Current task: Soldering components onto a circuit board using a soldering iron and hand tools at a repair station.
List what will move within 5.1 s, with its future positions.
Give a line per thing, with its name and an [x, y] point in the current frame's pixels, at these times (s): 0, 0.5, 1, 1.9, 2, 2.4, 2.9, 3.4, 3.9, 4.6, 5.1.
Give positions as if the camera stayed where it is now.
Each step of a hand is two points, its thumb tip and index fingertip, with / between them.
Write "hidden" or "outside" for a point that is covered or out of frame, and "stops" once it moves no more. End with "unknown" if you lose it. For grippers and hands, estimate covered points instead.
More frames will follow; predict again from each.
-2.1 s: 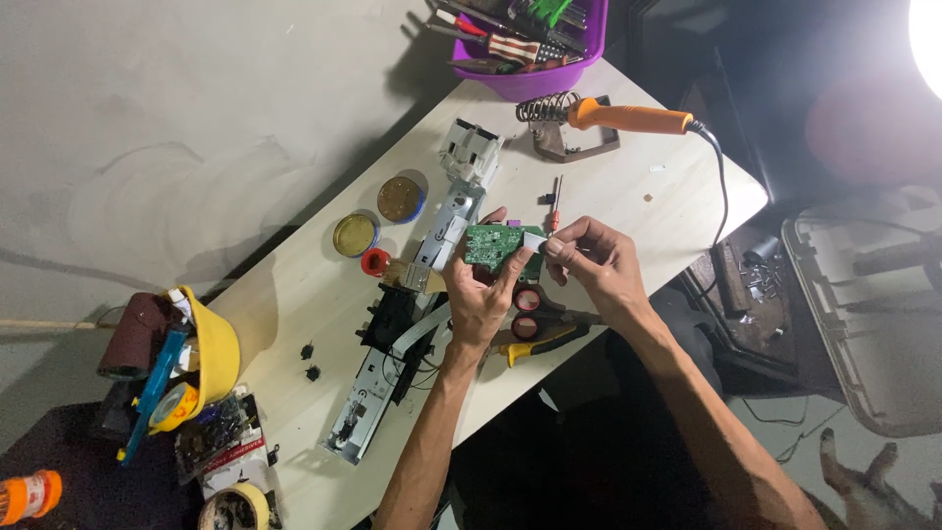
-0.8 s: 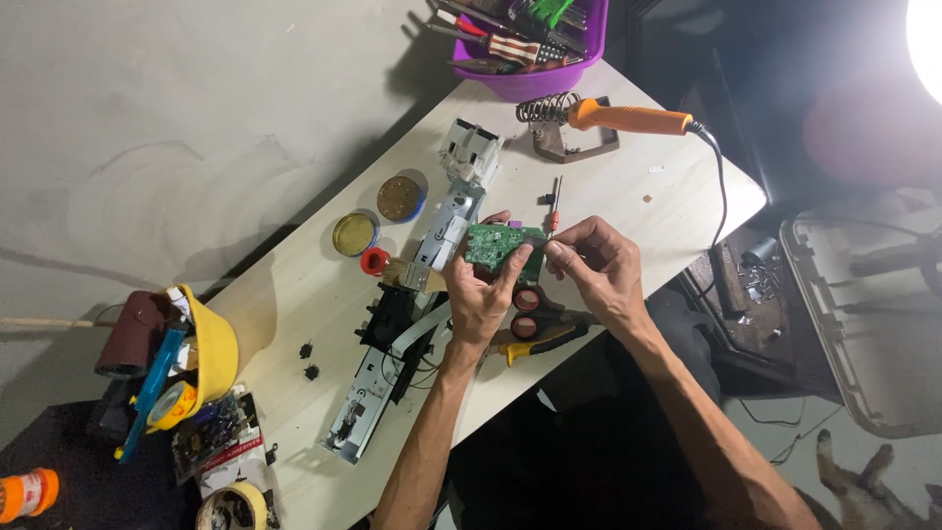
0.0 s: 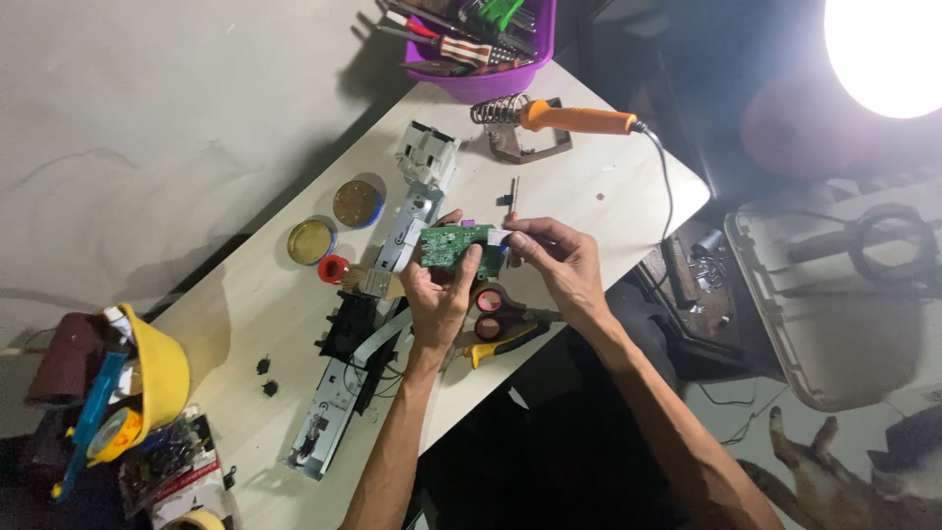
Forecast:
left hand: [480, 248]/[460, 216] [483, 247]/[464, 219] [481, 249]/[463, 220] [484, 251]/[465, 225] [483, 251]/[464, 225] [484, 252]/[464, 224] [473, 244]/[464, 220] [457, 242]/[459, 218] [449, 241]/[457, 271] [470, 251]/[457, 236] [459, 245]/[451, 233]
right hand: [512, 236]/[508, 225] [517, 232]/[513, 220] [527, 230]/[515, 221] [504, 241]/[509, 230] [503, 243]/[510, 234] [502, 244]/[507, 233] [497, 249]/[505, 234] [512, 237]/[512, 232] [507, 251]/[520, 244] [502, 249]/[515, 237] [503, 260]/[504, 251]

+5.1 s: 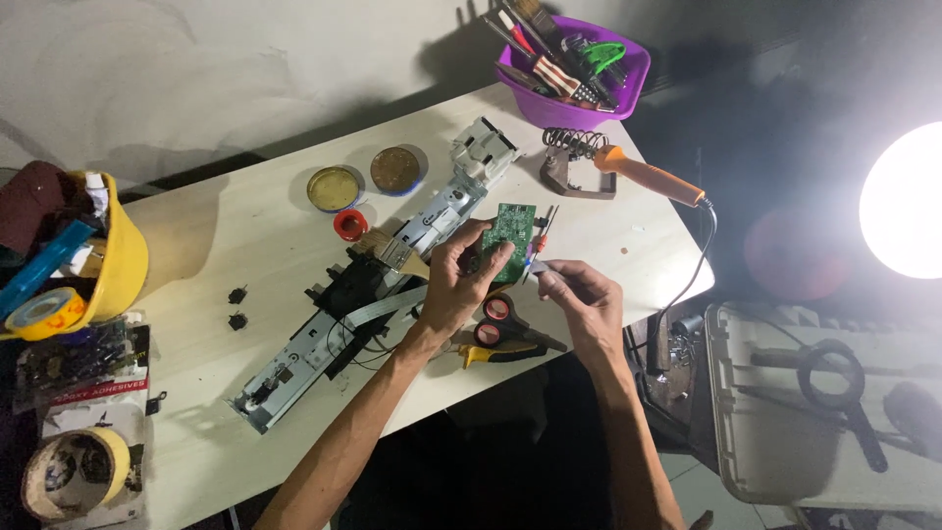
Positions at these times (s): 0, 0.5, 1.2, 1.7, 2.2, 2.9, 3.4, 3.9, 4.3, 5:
left hand: [508, 246]/[499, 233] [522, 250]/[519, 248] [520, 251]/[518, 255] [523, 254]/[519, 257] [513, 251]/[511, 264] [521, 250]/[522, 256] [520, 248]/[524, 251] [519, 246]/[524, 254] [518, 243]/[524, 248] [511, 249]/[516, 255]
right hand: [538, 275]/[539, 267] [538, 273]/[532, 284] [537, 280]/[531, 292] [542, 276]/[533, 284] [539, 276]/[533, 286] [541, 275]/[535, 288] [538, 277]/[531, 286] [541, 281]/[530, 284] [548, 279]/[547, 257] [539, 275]/[543, 268]

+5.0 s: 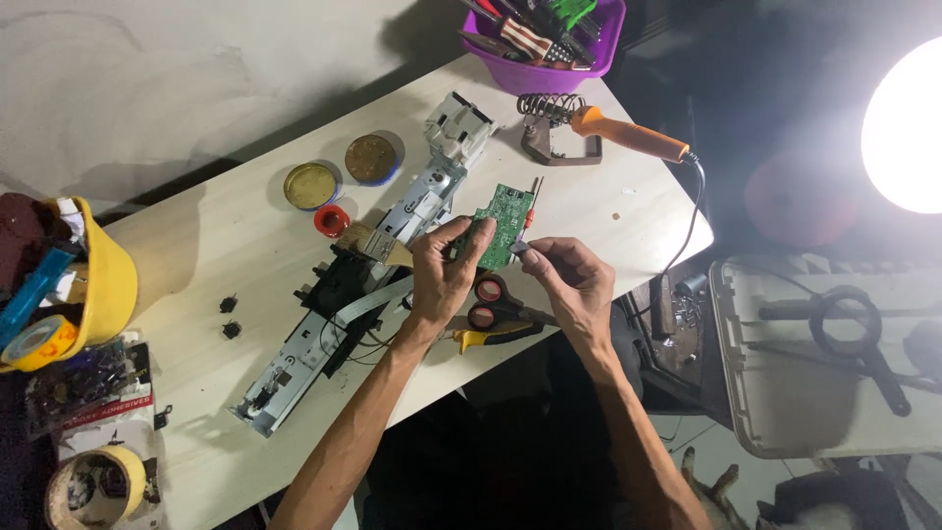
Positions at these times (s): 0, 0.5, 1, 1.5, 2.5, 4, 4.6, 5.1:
small flat metal blade: [520, 249] [518, 254] [519, 250] [518, 255] [521, 250] [516, 258] [518, 248] [537, 241]
right hand: [523, 253]/[527, 244] [517, 259]/[519, 258] [519, 255]/[520, 254] [516, 260]/[517, 262] [521, 252]/[522, 252] [512, 261]/[514, 260] [519, 254]/[519, 254] [536, 247]/[536, 248]

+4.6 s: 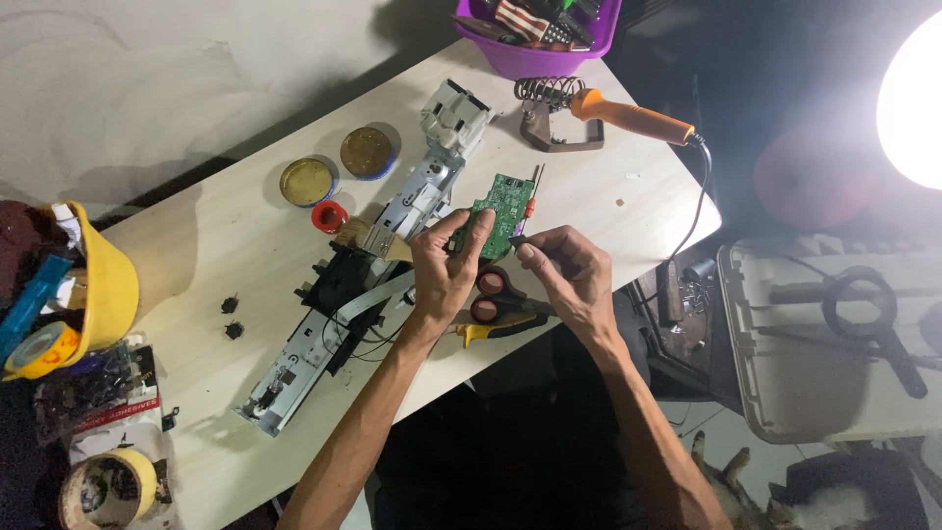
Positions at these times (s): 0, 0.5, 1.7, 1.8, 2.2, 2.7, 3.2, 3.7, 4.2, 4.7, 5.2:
small flat metal blade: [518, 241] [537, 233] [527, 229] [525, 231] [529, 228] [525, 228] [527, 226] [524, 238] [527, 225] [542, 226] [531, 227]
left hand: [495, 217]/[502, 222] [494, 217]/[500, 226] [508, 214]/[495, 220] [506, 212]/[493, 220] [506, 213]/[491, 223] [505, 217]/[490, 226] [499, 213]/[483, 223] [500, 213]/[486, 222] [501, 214]/[487, 225] [493, 214]/[477, 219] [500, 225]/[496, 195]
right hand: [519, 248]/[519, 247] [536, 240]/[537, 241] [530, 237]/[530, 228] [529, 240]/[529, 233] [535, 236]/[535, 229] [528, 238]/[528, 231] [532, 235]/[531, 226] [521, 245]/[522, 239] [530, 233]/[532, 226] [544, 228]/[543, 222] [533, 235]/[538, 224]

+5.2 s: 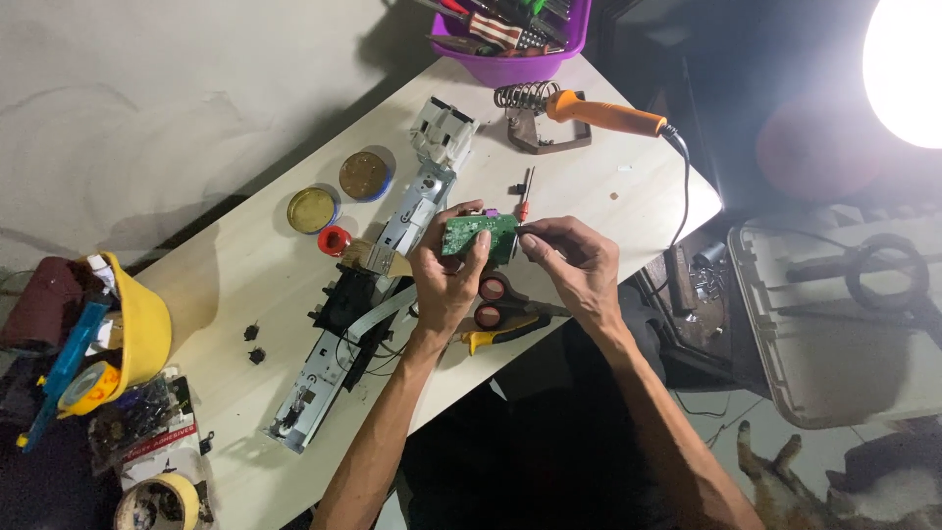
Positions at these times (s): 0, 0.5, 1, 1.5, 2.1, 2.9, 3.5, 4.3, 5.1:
small flat metal blade: [518, 231] [519, 228] [520, 227] [521, 234] [523, 230] [521, 230] [524, 231] [548, 226] [532, 236]
right hand: [521, 238]/[525, 227] [516, 233]/[524, 223] [515, 234]/[525, 223] [511, 241]/[519, 232] [515, 238]/[522, 229] [514, 237]/[523, 228] [517, 240]/[524, 232] [544, 228]/[544, 230] [530, 243]/[539, 231]

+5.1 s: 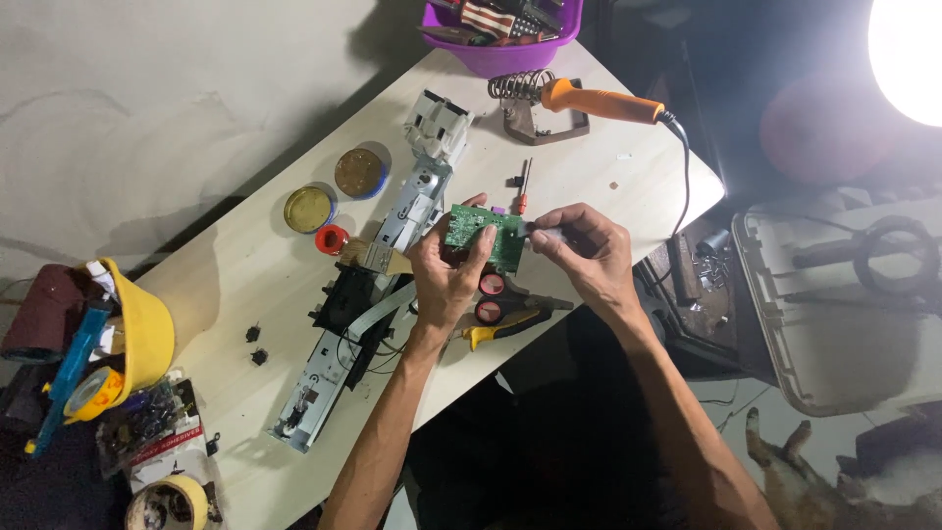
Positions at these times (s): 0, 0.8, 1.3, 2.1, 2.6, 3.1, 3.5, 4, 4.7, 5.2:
right hand: [527, 237]/[536, 224] [532, 229]/[533, 237] [527, 238]/[534, 255] [527, 232]/[533, 250] [527, 233]/[530, 246] [532, 231]/[531, 247] [527, 235]/[526, 254] [520, 227]/[521, 250] [527, 225]/[524, 240] [531, 228]/[523, 247]

